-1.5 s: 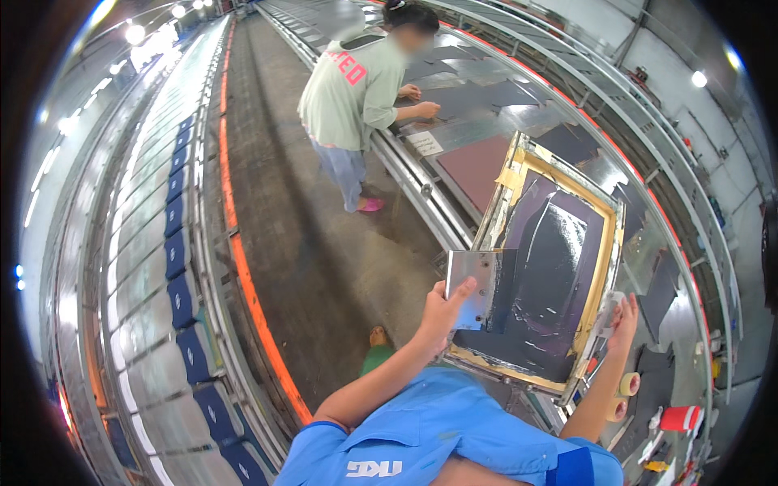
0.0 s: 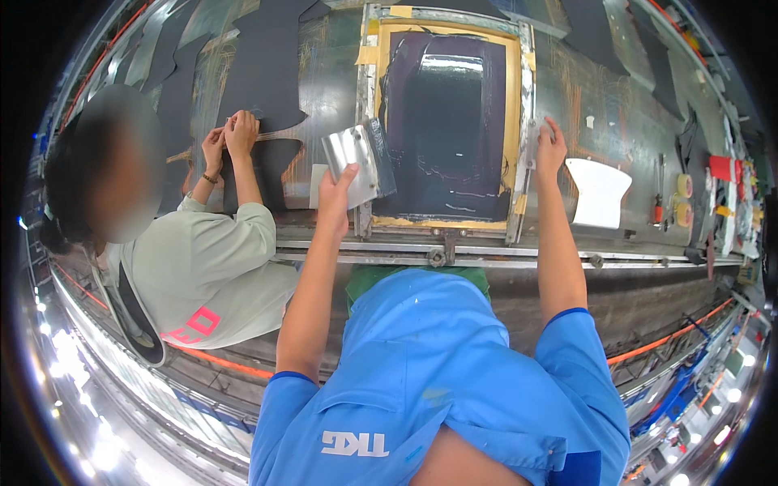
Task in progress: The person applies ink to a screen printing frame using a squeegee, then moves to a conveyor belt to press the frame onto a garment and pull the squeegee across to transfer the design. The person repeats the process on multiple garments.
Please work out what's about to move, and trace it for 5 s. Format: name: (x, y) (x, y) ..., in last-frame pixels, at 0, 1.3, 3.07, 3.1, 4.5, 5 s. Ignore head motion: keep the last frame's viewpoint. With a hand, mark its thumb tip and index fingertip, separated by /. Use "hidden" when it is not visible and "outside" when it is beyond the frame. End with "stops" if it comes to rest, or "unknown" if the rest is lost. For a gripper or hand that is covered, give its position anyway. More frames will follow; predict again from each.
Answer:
screen printing frame with yellow tape: (445, 124) (462, 127) stops
metal-handled squeegee: (359, 163) (465, 203) (432, 177) (418, 174) (478, 180) (471, 202)
left hand: (357, 163)/(357, 163) (445, 214)/(467, 199) (438, 191)/(431, 187) (425, 189)/(418, 184) (470, 192)/(465, 187) (449, 215)/(471, 199)
right hand: (542, 128)/(545, 118) (524, 122)/(522, 114) (530, 114)/(525, 109) stops

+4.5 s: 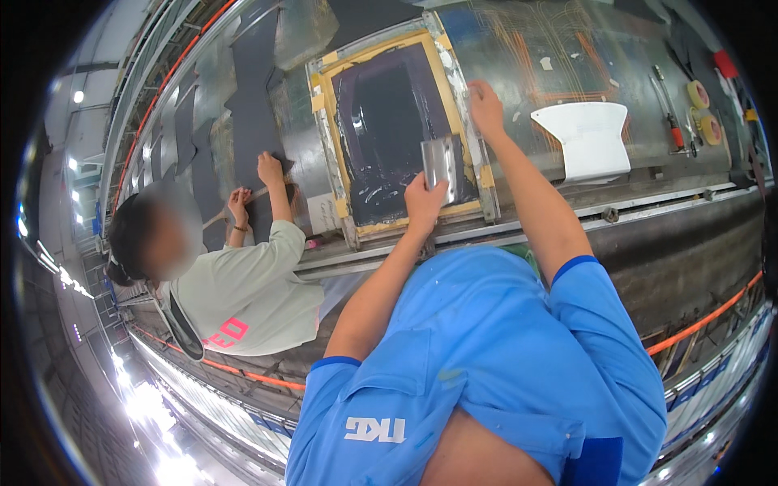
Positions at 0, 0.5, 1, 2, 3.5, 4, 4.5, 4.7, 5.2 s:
metal-handled squeegee: (442, 169) (443, 191) (374, 185) (403, 127) (377, 73) (391, 72) (418, 200) stops
left hand: (437, 182)/(434, 179) (427, 210)/(440, 189) (371, 201)/(364, 192) (389, 133)/(394, 126) (371, 102)/(370, 94) (370, 80)/(369, 76) (403, 206)/(410, 197) (404, 209)/(411, 199) (405, 206)/(410, 187)
right hand: (472, 87)/(468, 84) (469, 86)/(466, 84) (473, 86)/(470, 84) (550, 190)/(554, 182) (548, 192)/(555, 189) unknown

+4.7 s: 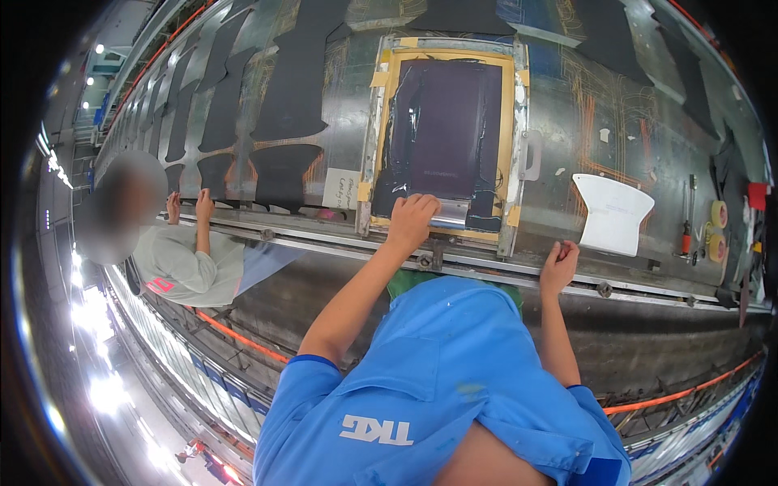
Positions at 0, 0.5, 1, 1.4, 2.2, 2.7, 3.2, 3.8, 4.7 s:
screen printing frame with yellow tape: (445, 140) (445, 140) (445, 140) (445, 140) (445, 140) (507, 154) (453, 132) (311, 133) (344, 127)
metal-handled squeegee: (441, 211) (440, 210) (448, 199) (463, 203) (463, 214) (461, 213) (441, 221) (310, 203) (316, 204)
left hand: (424, 216)/(435, 210) (426, 214)/(439, 198) (436, 207)/(441, 195) (449, 208)/(454, 189) (463, 225)/(468, 216) (464, 227)/(468, 217) (421, 228)/(431, 212) (300, 216)/(307, 199) (307, 217)/(308, 198)
right hand: (558, 243)/(565, 243) (559, 241)/(566, 239) (576, 209)/(585, 200) (204, 245)/(129, 165) (527, 137)/(549, 120) (590, 165)/(598, 166) (548, 125)/(549, 122) (356, 115)/(357, 112) (416, 98)/(416, 94)

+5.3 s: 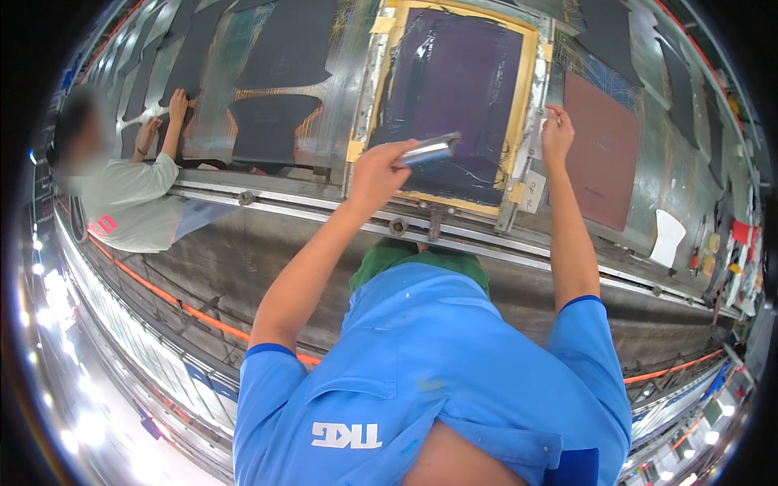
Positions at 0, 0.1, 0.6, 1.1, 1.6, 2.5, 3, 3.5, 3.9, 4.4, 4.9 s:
screen printing frame with yellow tape: (450, 107) (441, 108) (428, 106) (428, 109) (427, 106) (428, 105) (424, 111) (428, 108) stops
metal-handled squeegee: (425, 151) (404, 149) (407, 187) (410, 199) (418, 167) (432, 118) (439, 57) (446, 65) (441, 105) (441, 62) (438, 80)
left hand: (408, 169)/(418, 144) (385, 167)/(395, 142) (384, 198)/(403, 178) (391, 216)/(412, 196) (398, 180)/(421, 162) (411, 119)/(427, 112) (422, 60)/(431, 53) (424, 61)/(434, 58) (417, 103)/(432, 96) (420, 64)/(428, 60) (417, 73)/(430, 68)
right hand: (552, 111)/(547, 108) (543, 110)/(537, 106) (527, 105)/(522, 103) (526, 109)/(522, 106) stops

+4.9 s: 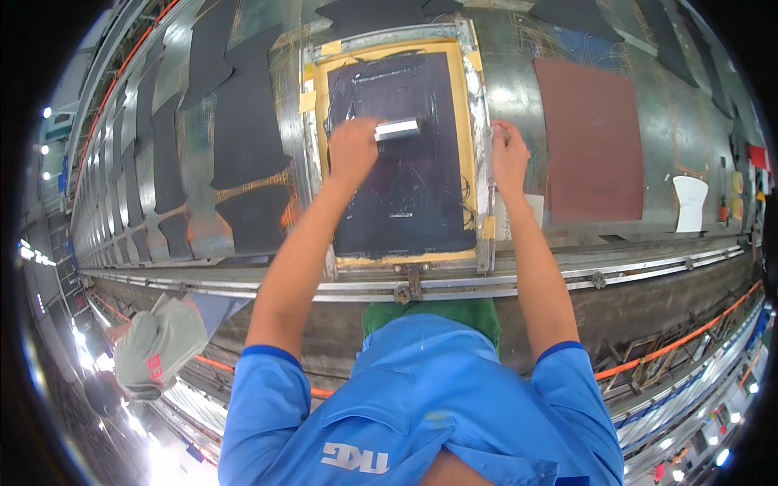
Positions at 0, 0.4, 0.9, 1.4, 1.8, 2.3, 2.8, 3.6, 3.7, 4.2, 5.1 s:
screen printing frame with yellow tape: (399, 151) (398, 158) (396, 156) (296, 169) (264, 180) stops
metal-handled squeegee: (391, 130) (393, 83) (416, 245) (313, 253) (274, 251) (275, 250) (253, 109) (257, 194) (247, 134) (253, 142) (256, 180)
left hand: (367, 131)/(379, 120) (370, 93)/(378, 82) (401, 252)/(411, 238) (308, 266)/(309, 248) (271, 269)/(269, 250) (271, 264)/(270, 247) (238, 125)/(243, 114) (244, 198)/(251, 189) (232, 144)/(239, 135) (239, 153)/(246, 145) (244, 192)/(250, 183)
right hand: (498, 127)/(496, 125) (498, 128)/(494, 127) (498, 118)/(494, 115) (376, 126)/(376, 123) (324, 142)/(328, 137) (328, 142)/(332, 139) stops

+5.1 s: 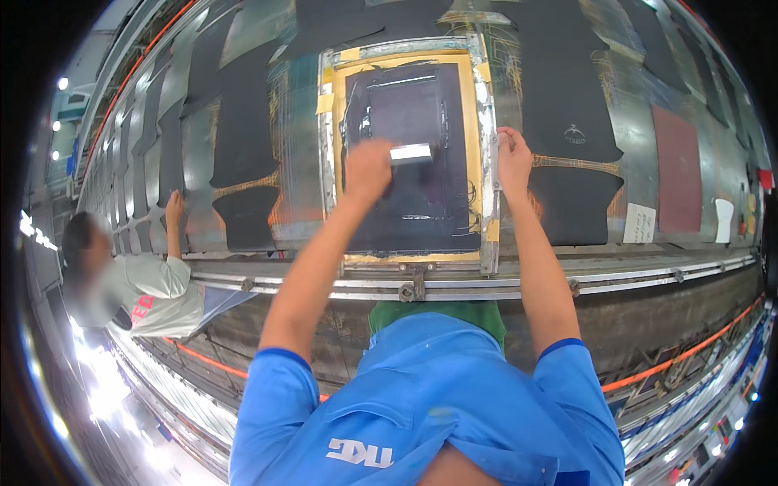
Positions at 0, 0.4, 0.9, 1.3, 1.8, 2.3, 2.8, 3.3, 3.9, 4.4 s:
screen printing frame with yellow tape: (410, 158) (408, 158) (408, 158) (409, 157) (407, 160) (338, 164) (259, 178) stops
metal-handled squeegee: (406, 153) (406, 108) (407, 180) (409, 71) (416, 245) (345, 246) (266, 248) (265, 258) (258, 167) (263, 161)
left hand: (386, 164)/(396, 156) (384, 116)/(391, 109) (388, 177)/(398, 170) (384, 78)/(389, 72) (399, 246)/(410, 237) (336, 255)/(340, 239) (260, 257)/(262, 243) (260, 270)/(262, 254) (247, 175)/(253, 161) (250, 165)/(257, 157)
right hand: (505, 133)/(501, 131) (502, 134)/(498, 132) (504, 132)/(500, 131) (503, 135)/(500, 134) (503, 128)/(499, 126) (423, 120)/(422, 117) (314, 149)/(317, 146) (321, 145)/(325, 141) (319, 152)/(323, 150) (317, 149)/(321, 146)

